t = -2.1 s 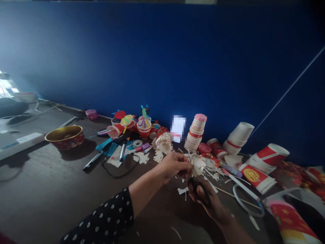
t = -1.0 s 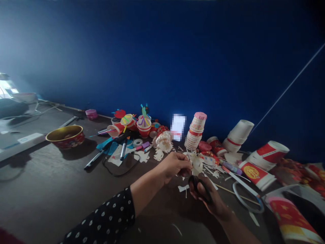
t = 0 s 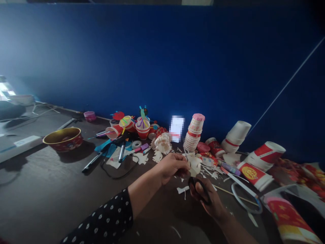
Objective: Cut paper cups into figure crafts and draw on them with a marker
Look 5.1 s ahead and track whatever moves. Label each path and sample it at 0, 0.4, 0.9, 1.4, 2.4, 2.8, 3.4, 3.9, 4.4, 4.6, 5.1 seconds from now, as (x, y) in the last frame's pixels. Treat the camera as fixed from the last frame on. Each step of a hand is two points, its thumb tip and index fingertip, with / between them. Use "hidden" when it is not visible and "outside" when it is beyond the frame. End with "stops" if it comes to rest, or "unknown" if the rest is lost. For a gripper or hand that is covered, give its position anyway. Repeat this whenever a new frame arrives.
black-handled scissors: (194, 182) (194, 182) (194, 181) (194, 180) (193, 175) (193, 174) (195, 173) (199, 174) (196, 175) (196, 176) hidden
white paper cup cut-out figure: (194, 165) (194, 166) (192, 166) (188, 166) (183, 163) (181, 167) (179, 170) (182, 170) (184, 170) (184, 171) (189, 174)
left hand: (190, 168)/(187, 167) (189, 168)/(185, 167) (186, 168)/(182, 167) (184, 163)/(182, 163) (182, 156)/(182, 153) (182, 162)/(182, 155) (183, 167)/(181, 162) (181, 170)/(185, 164) (183, 173)/(185, 164) (184, 173)/(185, 164) (190, 178)/(190, 166)
right hand: (197, 184)/(195, 192) (196, 185)/(195, 193) (196, 186)/(195, 196) (195, 184)/(195, 194) (188, 177)/(192, 183) (190, 179)/(197, 182) (193, 182)/(199, 180) (198, 184)/(203, 178) (202, 185)/(203, 178) (202, 184)/(202, 177) (191, 178)/(190, 177)

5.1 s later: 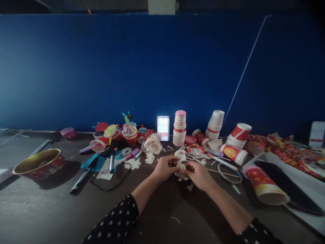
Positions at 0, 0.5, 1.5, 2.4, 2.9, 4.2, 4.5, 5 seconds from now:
left hand: (182, 169)/(181, 160) (181, 167)/(179, 171) stops
right hand: (183, 169)/(182, 169) (187, 160)/(186, 167) (184, 164)/(185, 168) (183, 167)/(184, 171) (184, 167)/(184, 172) (184, 167)/(186, 174) stops

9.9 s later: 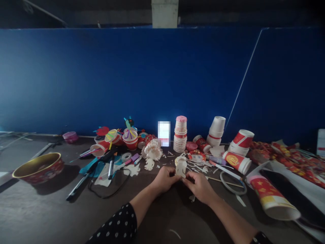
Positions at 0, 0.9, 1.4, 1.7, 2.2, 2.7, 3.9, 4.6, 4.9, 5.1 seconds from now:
white paper cup cut-out figure: (181, 167) (181, 167) (180, 168) (181, 168) (181, 169) (181, 169) (178, 170) (176, 169) stops
left hand: (181, 177)/(180, 179) (181, 177)/(180, 180) (180, 176)/(181, 179) (180, 173)/(179, 178) (181, 172)/(179, 178) (182, 171)/(180, 175) (179, 167)/(178, 169) (177, 164)/(176, 166) stops
right hand: (183, 179)/(185, 184) (183, 178)/(185, 183) (184, 177)/(185, 183) (183, 177)/(184, 182) (183, 176)/(185, 183) (184, 176)/(185, 183) (198, 181)/(195, 177) (189, 175)/(191, 178) (186, 183)/(192, 190) (187, 187)/(191, 190)

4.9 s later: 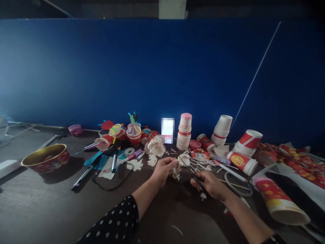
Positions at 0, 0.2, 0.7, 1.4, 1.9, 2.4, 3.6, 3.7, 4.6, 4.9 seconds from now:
black-handled scissors: (196, 179) (194, 180) (195, 179) (195, 179) (193, 177) stops
white paper cup cut-out figure: (178, 167) (178, 168) (178, 168) (180, 168) (183, 168) (185, 168) (183, 167) stops

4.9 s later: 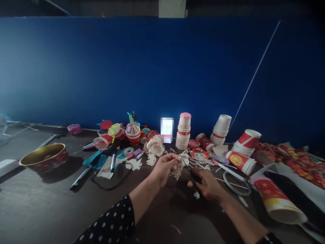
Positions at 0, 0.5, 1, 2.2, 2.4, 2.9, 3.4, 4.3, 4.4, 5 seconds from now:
left hand: (182, 159)/(179, 160) (183, 159)/(180, 161) (183, 158)/(180, 161) (181, 160)/(178, 161) (182, 161)/(178, 163) (182, 166)/(178, 165) (182, 164)/(177, 167) (181, 167)/(179, 164) (181, 167)/(178, 164) (178, 161)/(176, 165)
right hand: (188, 182)/(192, 184) (188, 182)/(194, 184) (187, 181)/(194, 186) (188, 181)/(194, 187) (188, 176)/(192, 182) (191, 176)/(195, 179) stops

